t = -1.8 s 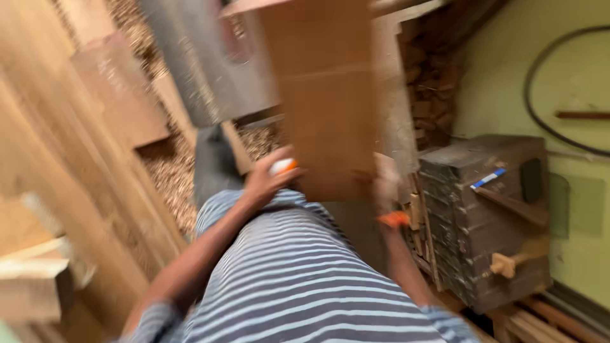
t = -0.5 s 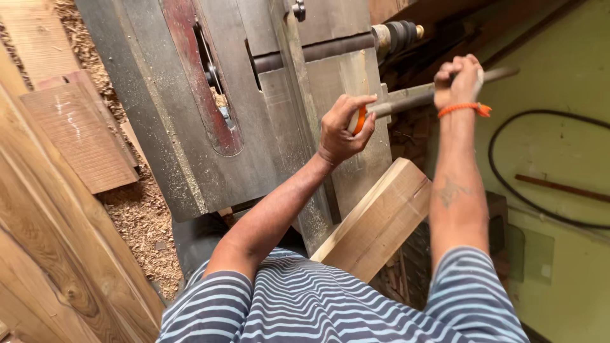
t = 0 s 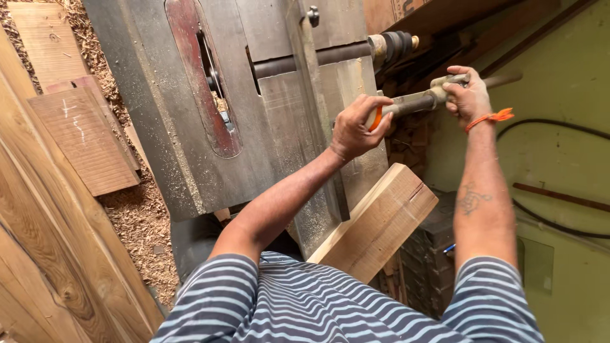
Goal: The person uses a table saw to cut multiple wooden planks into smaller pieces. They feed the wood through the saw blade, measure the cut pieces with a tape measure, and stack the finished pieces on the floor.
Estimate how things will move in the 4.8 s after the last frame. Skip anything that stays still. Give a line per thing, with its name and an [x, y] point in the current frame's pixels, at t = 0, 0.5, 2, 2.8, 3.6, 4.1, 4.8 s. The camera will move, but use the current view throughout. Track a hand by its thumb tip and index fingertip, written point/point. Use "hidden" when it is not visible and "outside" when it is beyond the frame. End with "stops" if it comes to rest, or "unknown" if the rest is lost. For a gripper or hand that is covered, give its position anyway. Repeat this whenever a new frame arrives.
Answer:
white and orange tape measure: [375, 117] [320, 180] [107, 98] [105, 98] [109, 102] [106, 99] [101, 100]
metal saw fence with rod: [317, 107] [318, 118] [318, 118] [324, 113] [318, 114] [311, 115] [308, 115]
left hand: [387, 114]/[385, 102] [342, 194]/[325, 135] [125, 92]/[126, 91] [126, 92]/[125, 91] [126, 96]/[126, 95] [122, 92]/[122, 92] [118, 93]/[119, 91]
right hand: [446, 86]/[452, 71] [361, 141]/[359, 128] [439, 103]/[425, 103] [469, 63]/[482, 65] [381, 83]/[376, 81] [362, 80]/[354, 95] [361, 80]/[353, 95]

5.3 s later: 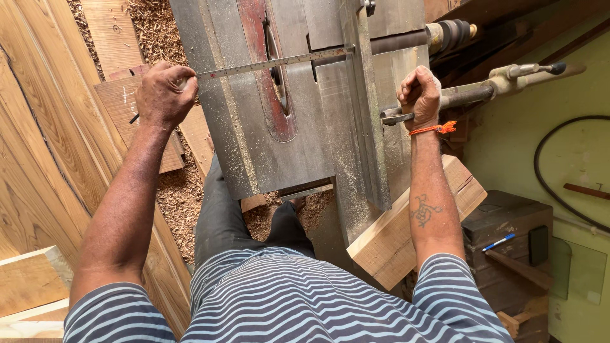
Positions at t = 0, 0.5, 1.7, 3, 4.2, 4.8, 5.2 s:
thick wooden plank: [410, 226] [410, 226] [410, 226] [425, 221] [327, 194] [328, 165] [324, 143]
white and orange tape measure: [177, 86] [177, 85] [227, 144] [408, 149] stops
left hand: [191, 80]/[192, 78] [191, 80]/[192, 78] [245, 142]/[230, 116] [385, 229]/[377, 221] [297, 212]/[291, 193] [302, 174]/[302, 170] [294, 149]/[296, 146]
right hand: [422, 67]/[413, 83] [420, 68]/[414, 82] [518, 67]/[527, 60] [480, 115]/[497, 105] [349, 264]/[334, 253] [341, 236]/[328, 233] [334, 215]/[327, 214]

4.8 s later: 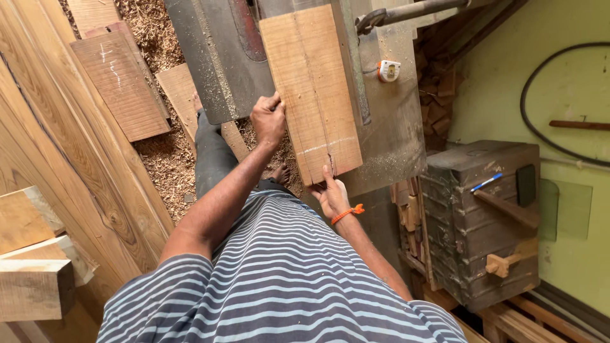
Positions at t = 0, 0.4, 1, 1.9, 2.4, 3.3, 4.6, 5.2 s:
thick wooden plank: [310, 95] [305, 75] [292, 135] [214, 83] [214, 83] [213, 80] [217, 81] [219, 80]
white and orange tape measure: [389, 71] [389, 71] [389, 71] [393, 101] [209, 127] [113, 57] [111, 51] [112, 51]
left hand: [283, 102]/[283, 98] [274, 77]/[275, 74] [269, 138]/[261, 124] [232, 113]/[211, 84] [227, 145]/[220, 126] [121, 53]/[120, 54] [123, 48]/[123, 47] [126, 48]/[124, 48]
right hand: [326, 167]/[315, 170] [319, 147]/[313, 152] [331, 200]/[344, 192] [382, 101]/[394, 92] [206, 138]/[200, 125] [196, 91]/[198, 67] stops

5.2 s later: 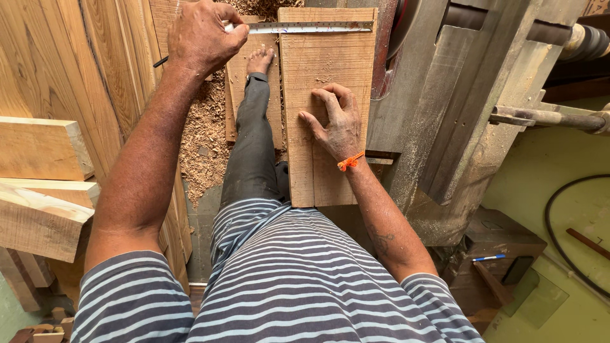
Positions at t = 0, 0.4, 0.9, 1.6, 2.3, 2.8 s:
white and orange tape measure: [227, 29] [227, 28] [293, 113] [385, 219] [227, 130] [387, 224]
left hand: [241, 28]/[236, 25] [241, 26]/[236, 25] [314, 117]/[304, 84] [380, 227]/[410, 207] [245, 124]/[242, 119] [397, 232]/[399, 227]
right hand: [300, 115]/[315, 93] [300, 115]/[316, 93] [340, 150]/[345, 126] [383, 219]/[384, 207] [350, 174]/[353, 163] [405, 245]/[404, 238]

